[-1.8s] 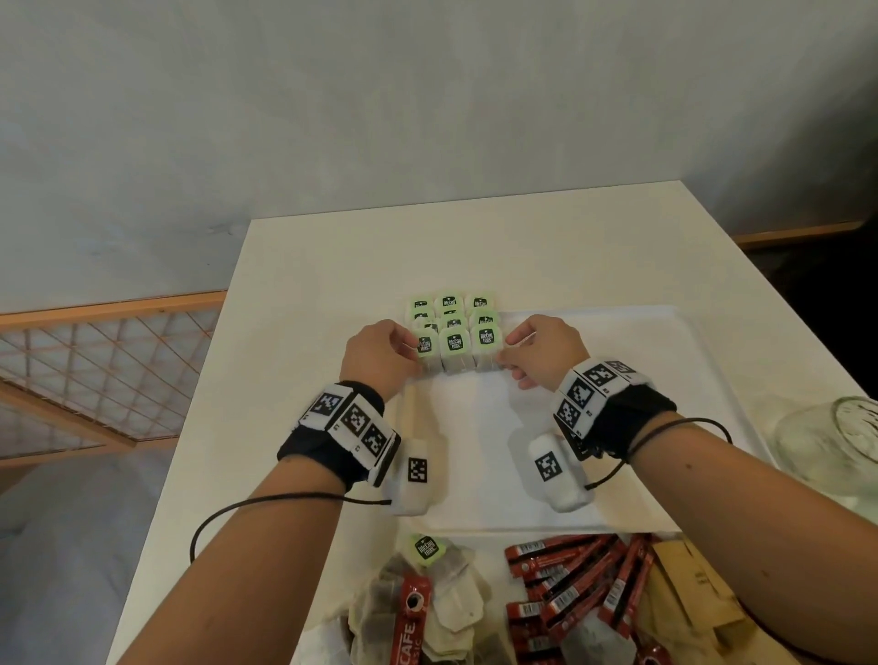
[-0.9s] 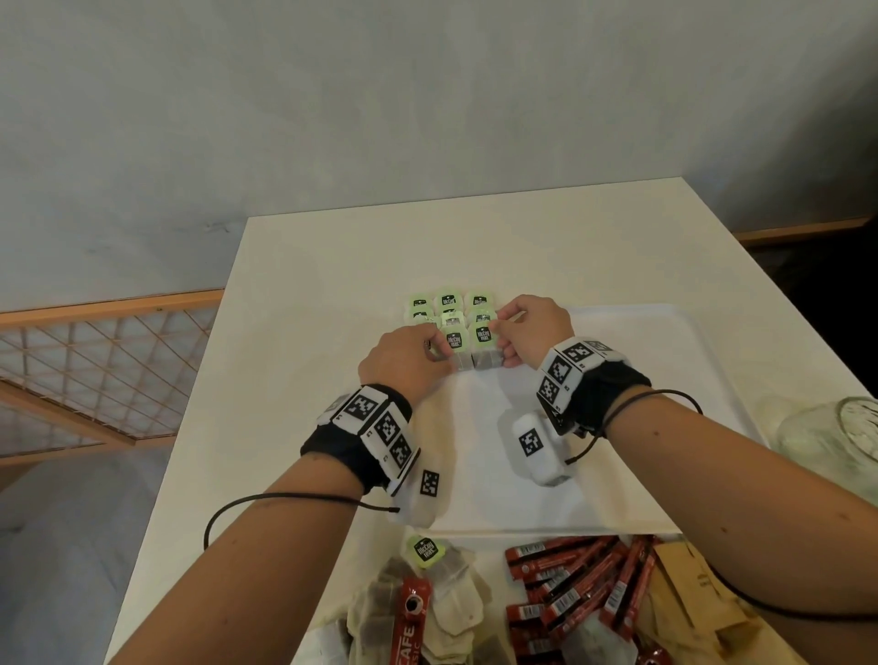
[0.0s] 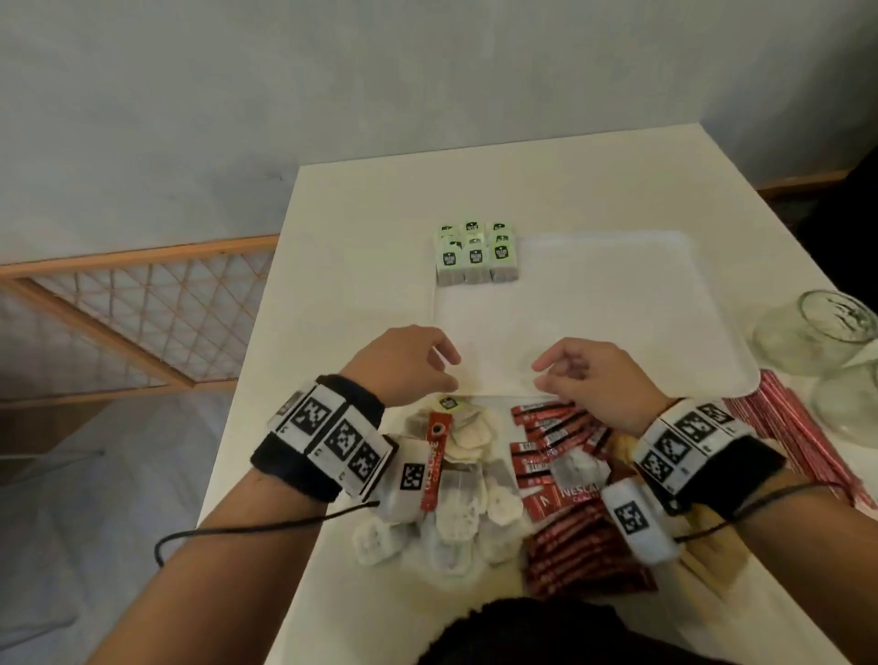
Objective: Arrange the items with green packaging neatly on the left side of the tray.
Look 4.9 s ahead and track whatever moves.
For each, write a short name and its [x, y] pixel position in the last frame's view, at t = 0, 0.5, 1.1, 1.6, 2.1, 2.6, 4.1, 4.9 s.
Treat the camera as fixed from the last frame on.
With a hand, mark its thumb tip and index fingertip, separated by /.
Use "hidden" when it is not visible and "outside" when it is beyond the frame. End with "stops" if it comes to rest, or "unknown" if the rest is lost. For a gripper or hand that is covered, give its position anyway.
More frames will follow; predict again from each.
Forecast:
green-tagged tea bag: [454, 407] [471, 411] [519, 370] [533, 373] [507, 385] [512, 374] [438, 321] [403, 309]
green-tagged tea bag: [576, 470] [576, 470] [576, 470] [576, 470] [584, 464] [594, 436] [506, 315] [449, 270]
red Nescafe sachet: [435, 459] [468, 468] [507, 445] [561, 479] stops
left hand: [461, 382]/[457, 360] [483, 448]/[464, 413] [538, 435]/[524, 432] [582, 419]/[564, 357] [547, 406]/[534, 404] [544, 389]/[527, 385] [449, 286]/[447, 284] [418, 278]/[416, 272]
right hand: [537, 380]/[537, 372] [487, 406]/[507, 419] [547, 381]/[551, 378] [548, 395]/[549, 389] [573, 467]/[593, 451] [592, 426]/[609, 419] [514, 304]/[517, 302] [455, 253]/[459, 252]

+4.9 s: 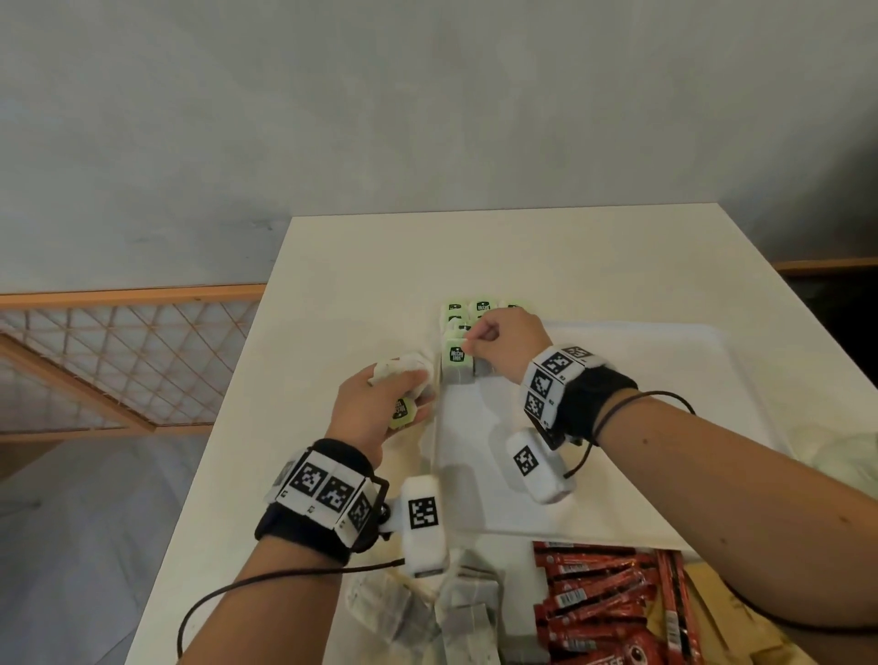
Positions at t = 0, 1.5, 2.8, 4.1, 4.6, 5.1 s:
green-tagged tea bag: [401, 406] [486, 441] [461, 429] [475, 434] [455, 418] [494, 407]
green-tagged tea bag: hidden [517, 414] [489, 364] stops
green-tagged tea bag: hidden hidden [483, 382] [539, 394] [518, 359] [523, 358]
left hand: [422, 376]/[420, 368] [503, 397]/[509, 415] [480, 388]/[479, 386] [501, 410]/[496, 405] [452, 414]/[469, 402] [497, 410]/[501, 397]
right hand: [464, 342]/[469, 340] [533, 387]/[531, 389] [493, 367]/[497, 379] [552, 377]/[554, 383] [533, 345]/[533, 345] [511, 382]/[514, 385]

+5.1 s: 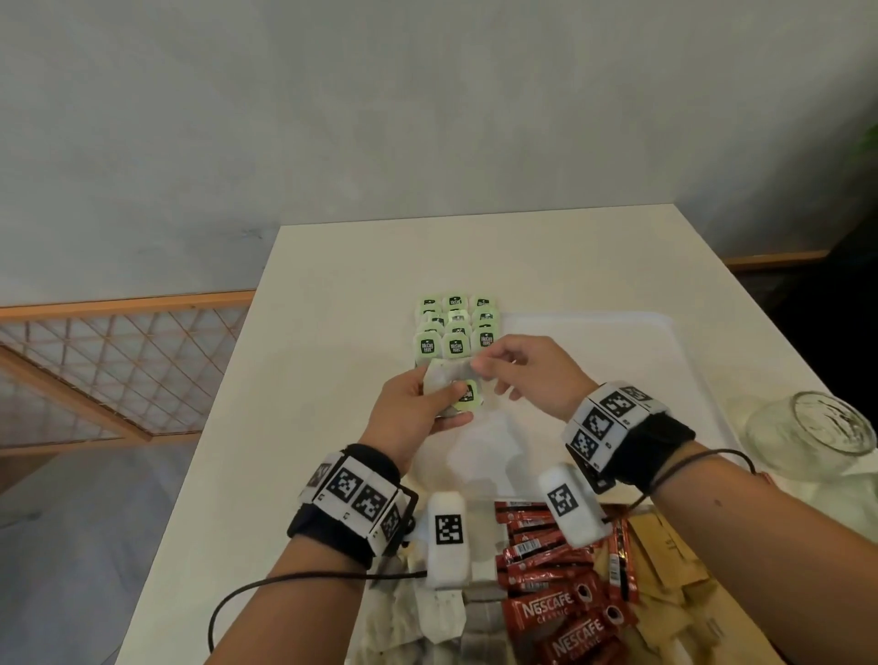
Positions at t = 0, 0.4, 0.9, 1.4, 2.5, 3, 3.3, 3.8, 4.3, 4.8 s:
green-tagged tea bag: [458, 384] [469, 384] [507, 399] [477, 388] [428, 359] stops
green-tagged tea bag: hidden hidden [469, 366] [391, 381] [444, 377] [466, 394] [469, 394] [457, 361] stops
left hand: [462, 387]/[466, 377] [489, 400]/[480, 381] [491, 388]/[486, 362] [394, 382]/[410, 380] [426, 379]/[425, 359] [458, 388]/[458, 400] [444, 386]/[454, 391] [404, 366]/[410, 372] [449, 566]/[456, 505] [445, 570]/[449, 554]
right hand: [473, 362]/[477, 365] [499, 372]/[507, 372] [497, 376]/[494, 372] [481, 371]/[482, 370] [457, 358]/[463, 364] [477, 376]/[482, 378] [480, 381]/[481, 385] [469, 349]/[465, 352] [478, 487]/[473, 479] [526, 561]/[521, 538]

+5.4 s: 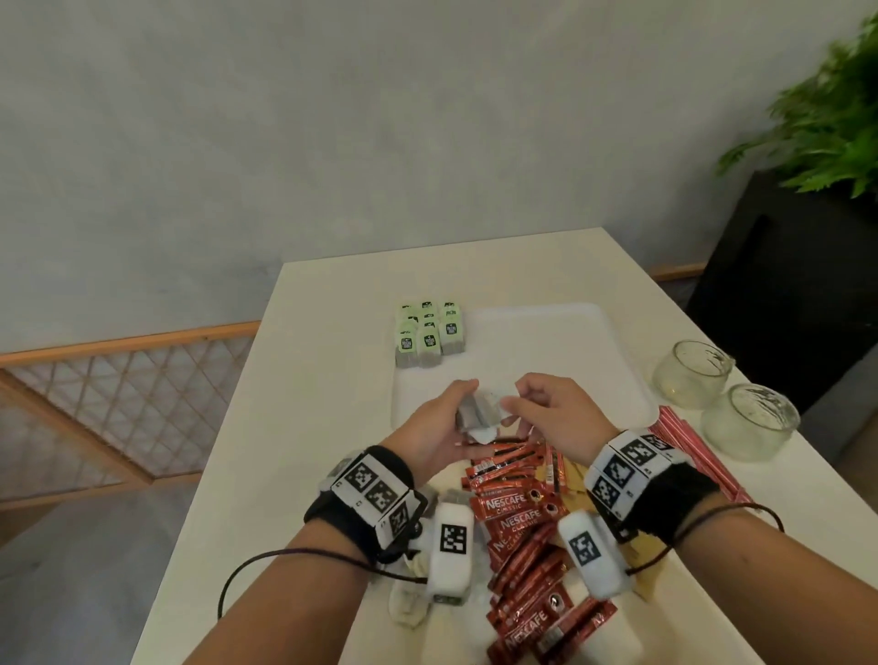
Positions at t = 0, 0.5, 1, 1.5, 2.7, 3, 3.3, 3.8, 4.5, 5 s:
green-tagged tea bag: [483, 413] [510, 391] [514, 378] [497, 376] [452, 342] stops
green-tagged tea bag: hidden hidden hidden hidden hidden [445, 355] [468, 354] [460, 361] [449, 379] [406, 360]
green-tagged tea bag: [471, 417] [493, 393] [478, 366] [473, 366] [409, 361] [425, 359] [432, 355] [435, 345] [394, 360] [364, 361]
left hand: [482, 384]/[499, 400] [507, 399]/[521, 392] [486, 375]/[485, 369] [488, 372]/[492, 374] [414, 366]/[419, 366] [442, 366]/[445, 357] [451, 360]/[453, 355] [458, 342]/[465, 349] [407, 357]/[411, 358] [368, 362]/[372, 356]
right hand: [503, 400]/[518, 409] [516, 384]/[525, 387] [516, 365]/[533, 372] [504, 355]/[502, 357] [454, 327]/[457, 324] [444, 341]/[443, 342] [466, 344]/[469, 345] [472, 324]/[457, 348] [455, 362]/[454, 364] [411, 344]/[410, 346]

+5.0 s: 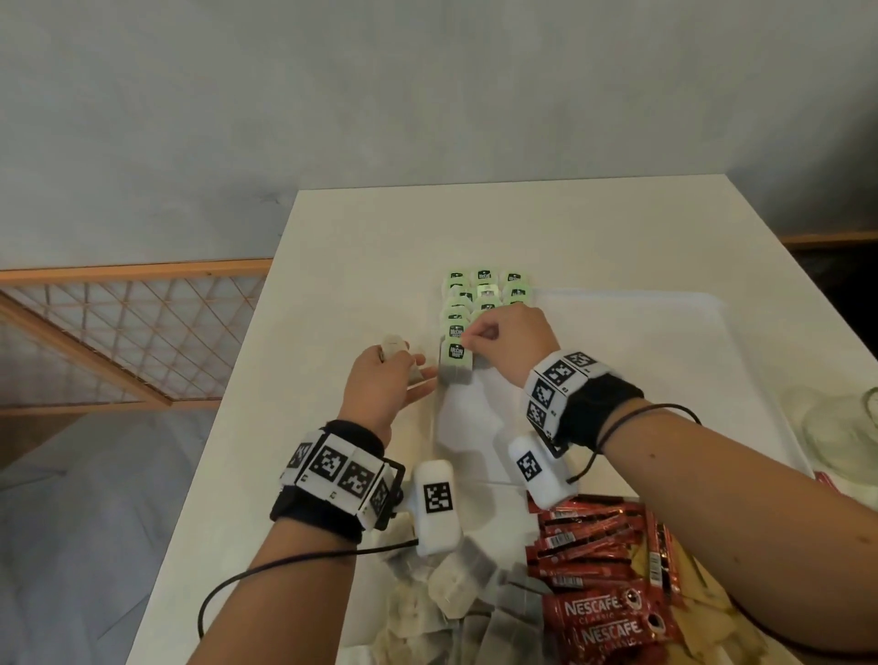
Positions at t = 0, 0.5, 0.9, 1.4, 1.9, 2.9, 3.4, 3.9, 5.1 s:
green-tagged tea bag: hidden hidden [507, 382] [526, 406] [546, 389] [492, 356] [489, 350] stops
green-tagged tea bag: [399, 355] [433, 368] [493, 386] [490, 407] [471, 391] [440, 364] [456, 364] [539, 358] [530, 370]
left hand: [405, 359]/[410, 347] [451, 369]/[450, 361] [529, 401]/[522, 382] [531, 427]/[527, 411] [555, 394]/[545, 445] [435, 348]/[451, 360] [451, 358]/[455, 352] [527, 357]/[499, 339] [491, 370]/[482, 347]
right hand: [464, 337]/[462, 339] [472, 320]/[471, 319] [513, 376]/[512, 378] [537, 387]/[548, 388] [556, 363]/[562, 386] [500, 340]/[500, 345] [505, 321]/[506, 313] [550, 349]/[557, 358] [548, 356]/[546, 363]

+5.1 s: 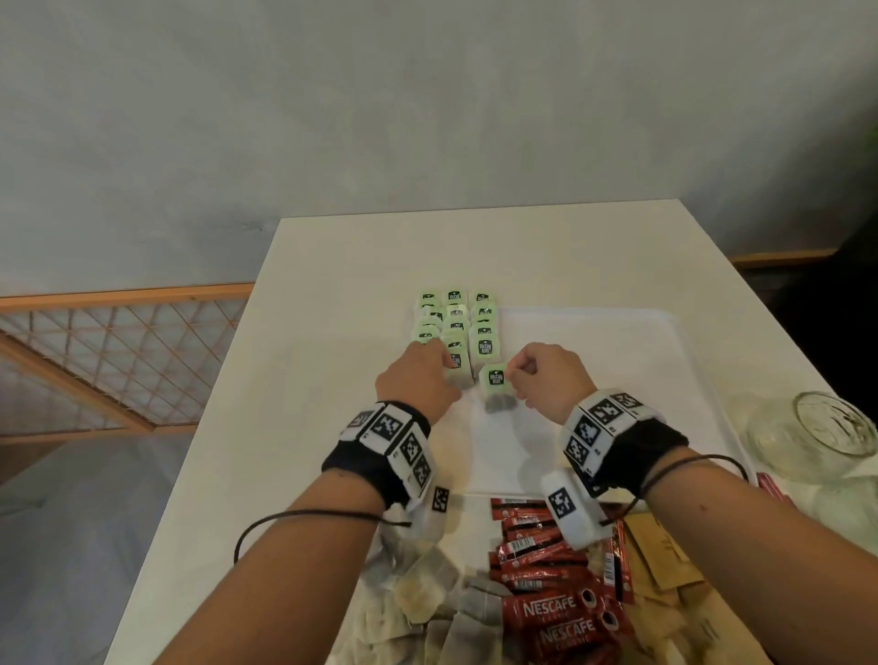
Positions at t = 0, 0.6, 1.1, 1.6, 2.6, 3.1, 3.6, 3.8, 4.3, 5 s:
green-tagged tea bag: [495, 384] [485, 366] [488, 369] [488, 369] [488, 369] [488, 369] [488, 369] [488, 369] [488, 369] hidden
green-tagged tea bag: hidden hidden hidden hidden [568, 562] [599, 495] [631, 480] [595, 495] [486, 424] [425, 372]
small bunch of tea bags: hidden hidden hidden [490, 600] [536, 601] [510, 484] [593, 463] [556, 458] [390, 461] [386, 405]
left hand: [458, 385]/[450, 363] [452, 383]/[455, 361] [490, 597]/[490, 533] [490, 642]/[490, 614] [581, 596]/[577, 575] [559, 511]/[552, 515] [628, 483]/[612, 504] [593, 482]/[586, 495] [421, 444]/[426, 460] [387, 413]/[411, 410]
right hand: [512, 370]/[510, 377] [501, 352]/[503, 355] [518, 496]/[516, 488] [534, 577]/[531, 561] [560, 572]/[547, 563] [625, 479]/[611, 457] [649, 451]/[625, 454] [610, 460]/[598, 460] [496, 406]/[495, 405] [432, 356]/[432, 356]

